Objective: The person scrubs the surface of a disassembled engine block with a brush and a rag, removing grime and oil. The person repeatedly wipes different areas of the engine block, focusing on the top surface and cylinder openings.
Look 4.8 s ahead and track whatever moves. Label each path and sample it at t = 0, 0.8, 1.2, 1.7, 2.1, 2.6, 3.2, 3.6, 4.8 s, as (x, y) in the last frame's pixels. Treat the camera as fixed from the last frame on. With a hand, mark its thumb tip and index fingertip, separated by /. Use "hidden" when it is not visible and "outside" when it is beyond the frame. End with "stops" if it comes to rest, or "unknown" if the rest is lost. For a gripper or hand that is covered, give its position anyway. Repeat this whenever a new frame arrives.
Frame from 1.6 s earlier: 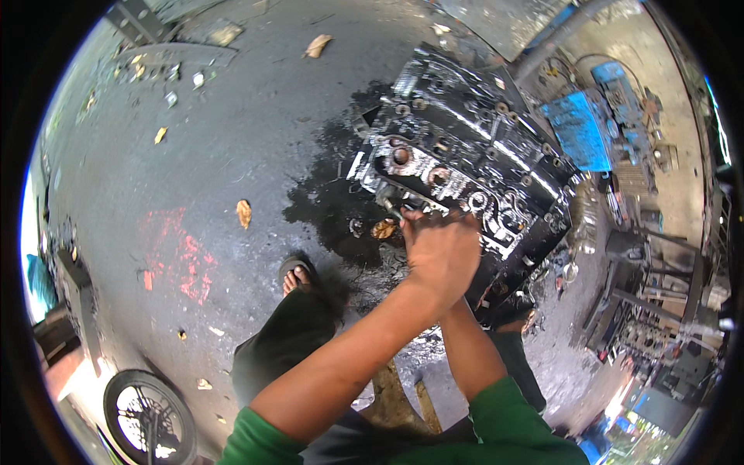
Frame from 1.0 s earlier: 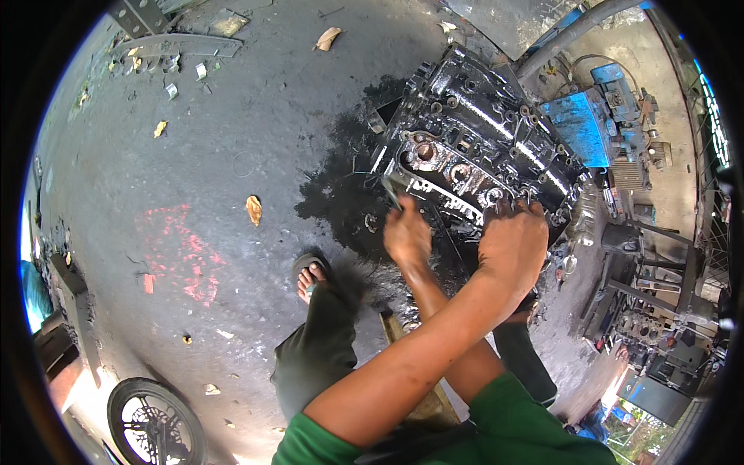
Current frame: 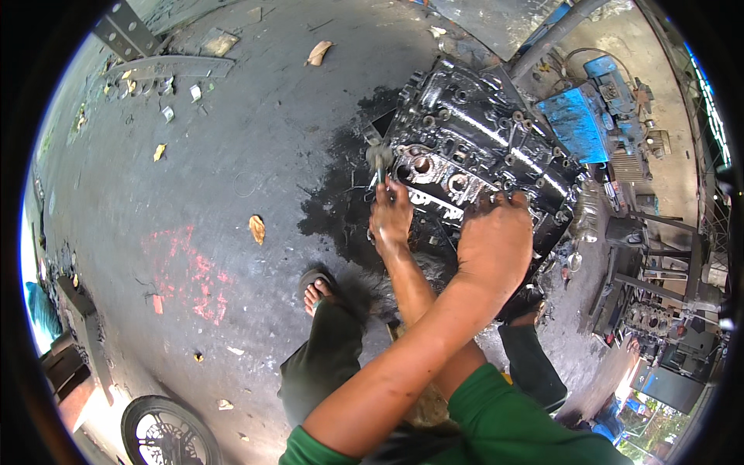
paintbrush with dark green handle: (381, 170) (445, 219) (473, 242) (466, 234) (482, 242) (483, 251) (500, 262) hidden (435, 152)
left hand: (513, 227)/(508, 211) (498, 228)/(492, 214) (436, 147)/(428, 138) (428, 148)/(421, 138) (427, 146)/(424, 136) (450, 153)/(448, 145) (462, 168)/(460, 160) (471, 259)/(468, 235) (411, 179)/(393, 182)
right hand: (383, 195)/(386, 191) (452, 241)/(456, 235) (470, 246)/(473, 245) (468, 245)/(469, 243) (487, 255)/(489, 252) (488, 258)/(488, 258) (504, 276)/(506, 274) (478, 295)/(482, 295) (434, 160)/(443, 162)

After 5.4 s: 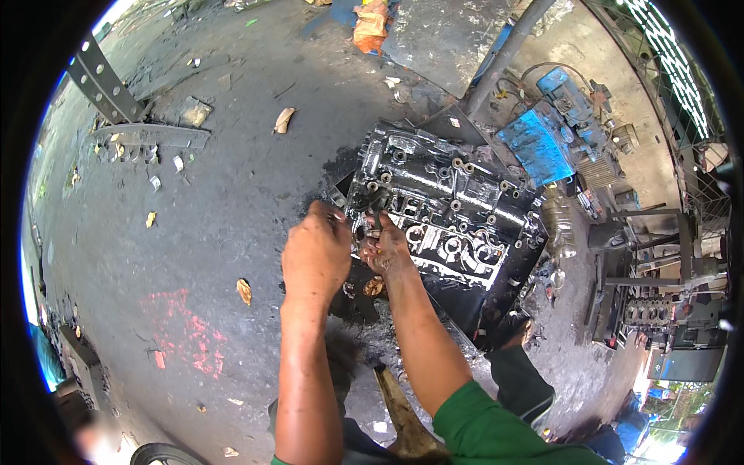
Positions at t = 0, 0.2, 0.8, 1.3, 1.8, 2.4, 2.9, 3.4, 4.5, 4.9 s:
paintbrush with dark green handle: (377, 216) (376, 216) (379, 212) (378, 205) (370, 209) (385, 208) (369, 202) (431, 287) (372, 208) (373, 207)
small thin metal pick: hidden hidden hidden (323, 207) (334, 202) (333, 201) (329, 203) (348, 201) (277, 182) (286, 180)
left hand: (340, 223)/(331, 221) (339, 211)/(328, 209) (327, 207)/(317, 204) (338, 207)/(328, 202) (349, 203)/(337, 200) (347, 201)/(336, 197) (341, 205)/(332, 201) (361, 202)/(350, 200) (288, 180)/(285, 175) (294, 184)/(291, 174)
right hand: (384, 212)/(369, 219) (386, 213)/(370, 223) (388, 211)/(383, 206) (381, 213)/(381, 205) (384, 207)/(378, 210) (398, 211)/(395, 212) (374, 218)/(377, 205) (439, 300)/(440, 291) (372, 219)/(374, 222) (380, 216)/(383, 213)

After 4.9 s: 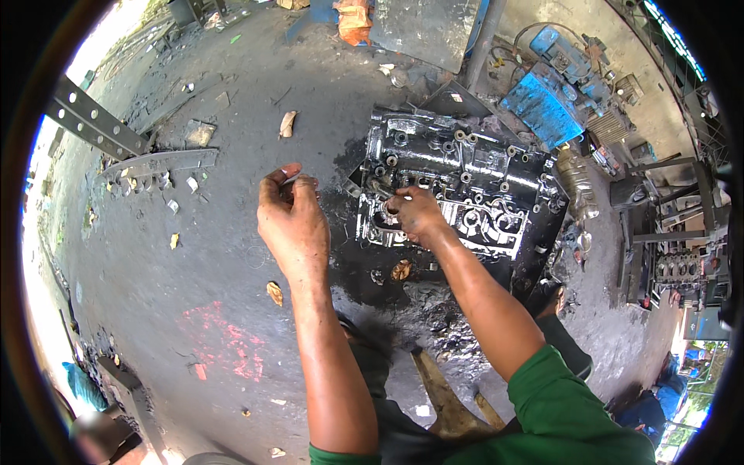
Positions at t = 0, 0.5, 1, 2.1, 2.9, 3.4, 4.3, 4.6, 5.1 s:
paintbrush with dark green handle: (385, 192) (392, 190) (393, 188) (395, 185) (414, 177) (392, 201) (375, 192) stops
small thin metal pick: (292, 179) (285, 182) (270, 187) (279, 182) (260, 188) (272, 185) (289, 179) (304, 175) (310, 172)
left hand: (299, 181)/(296, 172) (297, 184)/(292, 174) (277, 187)/(275, 180) (285, 185)/(282, 177) (266, 191)/(264, 182) (278, 188)/(275, 179) (294, 184)/(292, 175) (309, 178)/(307, 167) (318, 173)/(314, 161)
right hand: (393, 199)/(396, 196) (394, 198)/(402, 188) (397, 199)/(404, 187) (397, 196)/(404, 182) (415, 199)/(415, 179) (404, 220)/(400, 202) (382, 211)/(382, 208) (387, 212)/(388, 211) (381, 205)/(383, 204)

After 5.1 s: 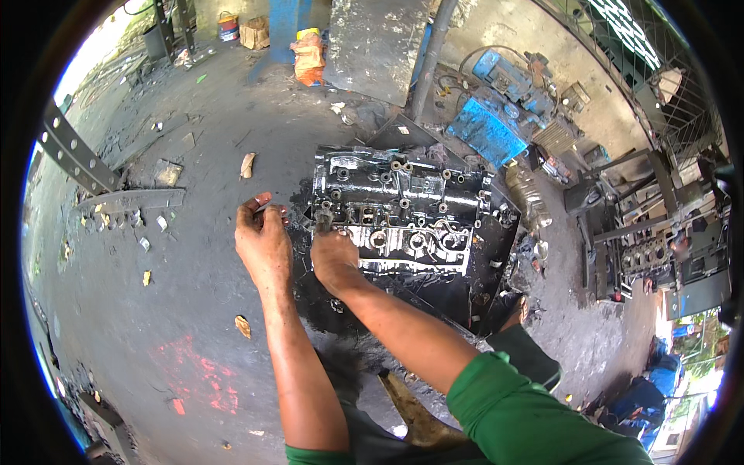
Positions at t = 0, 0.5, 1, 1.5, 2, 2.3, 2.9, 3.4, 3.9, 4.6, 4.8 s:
paintbrush with dark green handle: (324, 223) (324, 225) (327, 221) (327, 220) (406, 297) (400, 290) (389, 276) (339, 188) (356, 196) (369, 207) (393, 196)
small thin metal pick: (263, 208) (244, 214) (268, 211) (271, 205) (289, 209) (311, 217) (277, 213) (253, 215) (266, 212) (211, 235) (213, 230)
left hand: (269, 208)/(266, 199) (254, 212)/(253, 203) (279, 205)/(275, 197) (285, 202)/(282, 194) (297, 211)/(294, 204) (317, 219)/(310, 213) (285, 211)/(280, 205) (257, 215)/(256, 209) (272, 210)/(271, 206) (215, 229)/(217, 225) (213, 230)/(213, 226)
right hand: (330, 235)/(333, 235) (335, 241)/(334, 233) (335, 234)/(333, 226) (337, 233)/(333, 224) (415, 308)/(418, 300) (462, 325)/(463, 324) (396, 290)/(400, 282) (346, 209)/(351, 200) (368, 216)/(373, 207) (397, 222)/(392, 213) (397, 206)/(397, 195)

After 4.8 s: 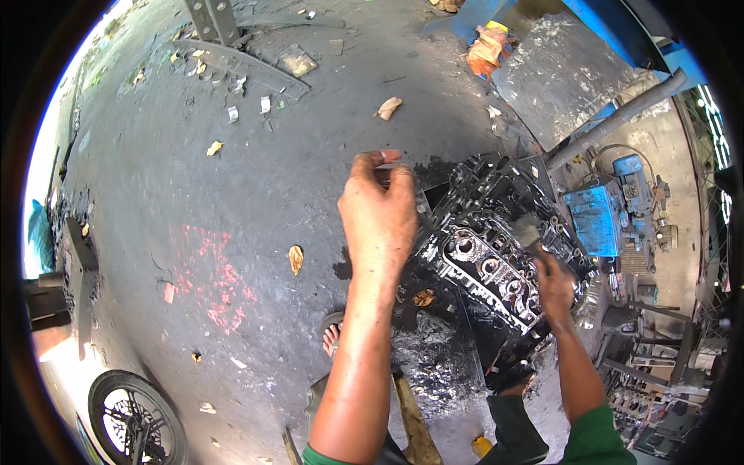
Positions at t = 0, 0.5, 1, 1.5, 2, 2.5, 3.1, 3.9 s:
paintbrush with dark green handle: (532, 242) (546, 221) (527, 200) (525, 190) (538, 202) (546, 176) (536, 170) (541, 178)
small thin metal pick: (389, 166) (392, 154) (425, 164) (456, 180) (417, 170) (394, 157) (384, 148) (407, 155)
left hand: (395, 168)/(387, 160) (400, 155)/(395, 151) (432, 165)/(428, 162) (463, 183)/(458, 177) (429, 174)/(425, 167) (399, 157)/(399, 154) (388, 145)/(390, 142) (415, 152)/(415, 149)
right hand: (531, 252)/(535, 243) (541, 233)/(547, 228) (535, 236)/(536, 216) (539, 213)/(533, 195) (552, 224)/(542, 205) (562, 197)/(559, 181) (556, 195)/(549, 178) (553, 204)/(550, 188)

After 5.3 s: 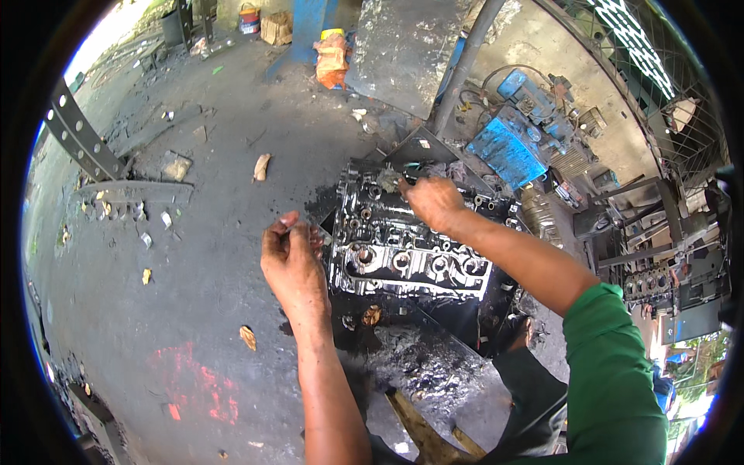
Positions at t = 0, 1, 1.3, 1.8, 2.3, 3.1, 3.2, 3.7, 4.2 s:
paintbrush with dark green handle: (396, 184) (375, 183) (363, 181) (400, 182) (482, 334) (484, 256) (486, 240) (471, 250) (496, 235)
small thin metal pick: (291, 229) (298, 226) (289, 233) (275, 233) hidden hidden hidden hidden hidden
left hand: (297, 224)/(296, 217) (305, 221)/(305, 213) (296, 227)/(296, 220) (283, 229)/(285, 219) (431, 280)/(431, 267) (461, 174)/(437, 166) stops
right hand: (421, 196)/(410, 184) (389, 193)/(394, 197) (382, 194)/(387, 197) (404, 190)/(415, 194) (479, 341)/(480, 336) (487, 266)/(483, 265) (487, 250)/(483, 249) (473, 256)/(470, 254) (496, 249)/(494, 248)

